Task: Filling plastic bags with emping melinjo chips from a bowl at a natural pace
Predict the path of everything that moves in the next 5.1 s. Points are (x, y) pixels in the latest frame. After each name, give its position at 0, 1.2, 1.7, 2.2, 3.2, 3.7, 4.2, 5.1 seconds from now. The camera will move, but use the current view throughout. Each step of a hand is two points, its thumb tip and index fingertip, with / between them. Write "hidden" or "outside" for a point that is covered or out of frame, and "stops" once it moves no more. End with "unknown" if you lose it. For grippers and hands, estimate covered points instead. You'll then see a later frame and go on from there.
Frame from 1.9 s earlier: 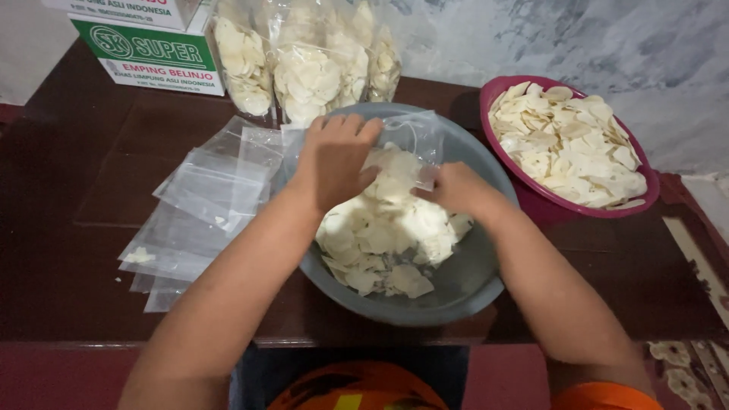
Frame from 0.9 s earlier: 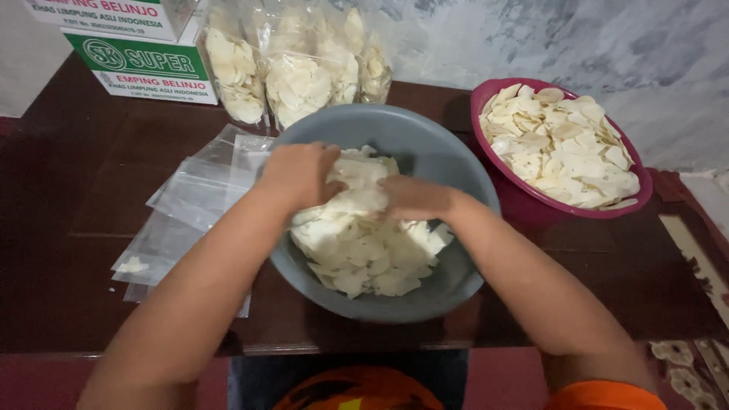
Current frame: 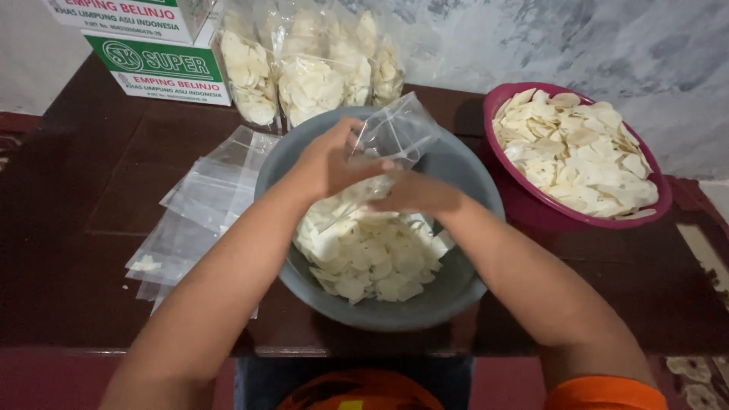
clear plastic bag: (382, 148) (379, 166) (374, 156) (374, 152) (363, 161) (367, 173) (366, 177) (378, 180)
handful of emping chips: hidden hidden hidden hidden (414, 157) (427, 138) (418, 162) (406, 185)
left hand: (388, 168)/(363, 130) (365, 200)/(353, 153) (363, 182)/(354, 139) (361, 180)/(352, 133) (363, 193)/(339, 155) (354, 203)/(340, 160) (350, 199)/(343, 162) (361, 218)/(352, 164)
right hand: (356, 206)/(372, 170) (425, 128)/(441, 101) (452, 107)/(446, 109) (372, 210)/(381, 160) (414, 168)/(411, 151) (431, 139)/(427, 132) (422, 157)/(416, 154) (419, 153)/(408, 150)

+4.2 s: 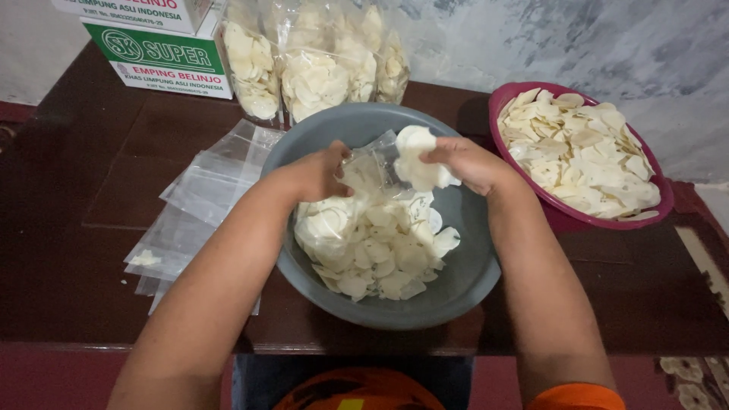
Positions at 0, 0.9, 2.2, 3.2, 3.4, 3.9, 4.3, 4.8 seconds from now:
clear plastic bag: (367, 173) (379, 176) (391, 159) (386, 168) (384, 165) (378, 171) (381, 178) (378, 149)
handful of emping chips: (419, 158) (407, 182) hidden hidden hidden hidden hidden hidden
left hand: (350, 195)/(344, 158) (362, 214)/(352, 160) (388, 218)/(366, 116) (361, 215)/(365, 139) (370, 211)/(366, 145) (347, 203)/(352, 141) (343, 204)/(360, 155) (353, 187)/(361, 147)
right hand: (423, 154)/(418, 151) (421, 149)/(410, 146) (436, 126)/(450, 93) (437, 149)/(436, 157) (449, 120)/(439, 127) (432, 170)/(425, 160) (420, 173)/(420, 168) (367, 219)/(384, 180)

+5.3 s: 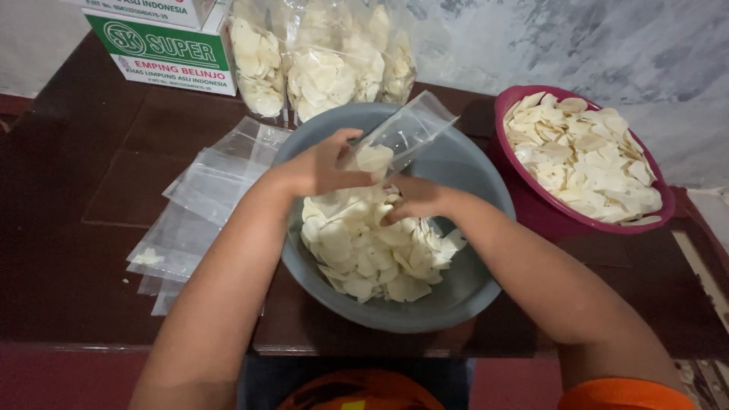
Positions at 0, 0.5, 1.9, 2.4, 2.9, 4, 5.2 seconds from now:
clear plastic bag: (387, 148) (392, 151) (383, 164) (384, 166) (388, 129) (390, 151) (392, 163)
handful of emping chips: hidden (426, 171) (438, 138) (400, 165) hidden hidden hidden
left hand: (375, 183)/(359, 137) (368, 191)/(364, 128) (350, 198)/(352, 153) (352, 202)/(353, 156) (371, 176)/(351, 128) (368, 192)/(354, 143) (357, 201)/(353, 158)
right hand: (380, 224)/(387, 195) (409, 174)/(416, 162) (444, 126)/(447, 114) (433, 127)/(433, 128) (416, 179)/(412, 168) (430, 154)/(428, 130) (429, 132)/(415, 128)

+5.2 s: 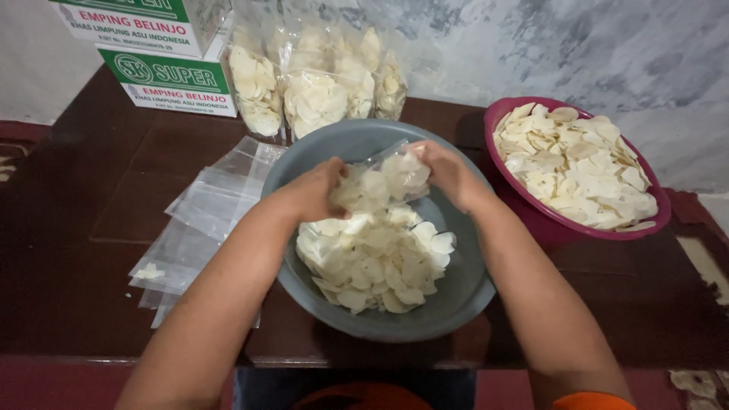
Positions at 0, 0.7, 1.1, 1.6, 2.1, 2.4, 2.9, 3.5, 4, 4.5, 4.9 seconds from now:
clear plastic bag: (382, 180) (382, 171) (391, 183) (389, 179) (392, 184) (390, 174) (391, 175) (390, 176) (388, 184) (403, 208) (402, 213)
left hand: (348, 217)/(344, 176) (358, 203)/(348, 151) (366, 245)/(363, 155) (345, 235)/(347, 152) (359, 183)/(345, 135) (338, 170)/(323, 164) (322, 162)/(327, 165) (317, 156)/(323, 162) (320, 159)/(325, 166) (350, 195)/(347, 181) (363, 243)/(374, 172)
right hand: (415, 150)/(403, 146) (414, 157)/(412, 169) (440, 149)/(438, 157) (428, 167)/(420, 169) (426, 176)/(413, 178) (428, 181)/(413, 182) (434, 206)/(418, 200) (460, 174)/(445, 161) (445, 195)/(429, 177) (400, 218)/(374, 178) (403, 219)/(370, 193)

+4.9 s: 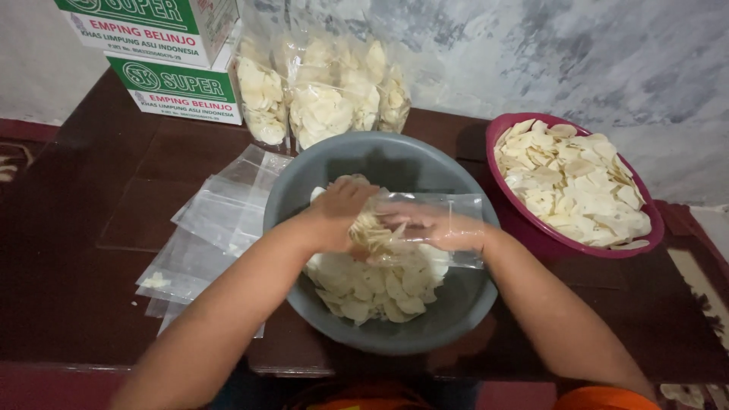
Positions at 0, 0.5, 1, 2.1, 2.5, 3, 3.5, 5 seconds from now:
clear plastic bag: (408, 225) (406, 225) (402, 221) (395, 225) (403, 230) (401, 229) (400, 192) (391, 184)
left hand: (369, 254)/(381, 185) (367, 256)/(368, 195) (365, 252)/(368, 189) (373, 245)/(370, 193) (382, 254)/(377, 195) (379, 249)/(380, 192) (360, 215)/(357, 174) (359, 218)/(345, 181)
right hand: (408, 232)/(377, 205) (415, 237)/(389, 218) (424, 240)/(402, 223) (429, 244)/(400, 230) (413, 245)/(378, 220) (411, 245)/(377, 221) (466, 165)/(463, 159) (447, 194)/(441, 170)

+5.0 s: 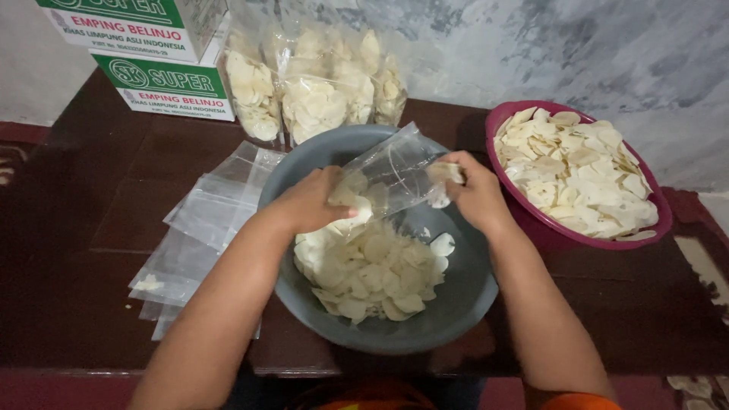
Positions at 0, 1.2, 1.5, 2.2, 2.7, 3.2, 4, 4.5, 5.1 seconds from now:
clear plastic bag: (385, 177) (387, 177) (370, 146) (389, 171) (390, 182) (390, 191) (391, 193) (387, 208) (391, 216)
handful of emping chips: (442, 180) (389, 188) (373, 138) hidden hidden hidden hidden hidden hidden
handful of emping chips: hidden hidden hidden hidden (418, 215) (468, 148) (418, 180) hidden hidden
left hand: (353, 213)/(339, 175) (352, 209)/(341, 175) (365, 182)/(341, 149) (363, 218)/(342, 178) (360, 223)/(341, 189) (356, 229)/(345, 192) (361, 228)/(347, 191) (356, 232)/(351, 183) (365, 236)/(365, 192)
right hand: (443, 186)/(437, 161) (468, 147)/(475, 137) (421, 237)/(404, 215) (409, 278)/(399, 248) (420, 212)/(418, 203) (472, 144)/(483, 124) (441, 179)/(436, 163) (423, 201)/(403, 191) (416, 235)/(385, 203)

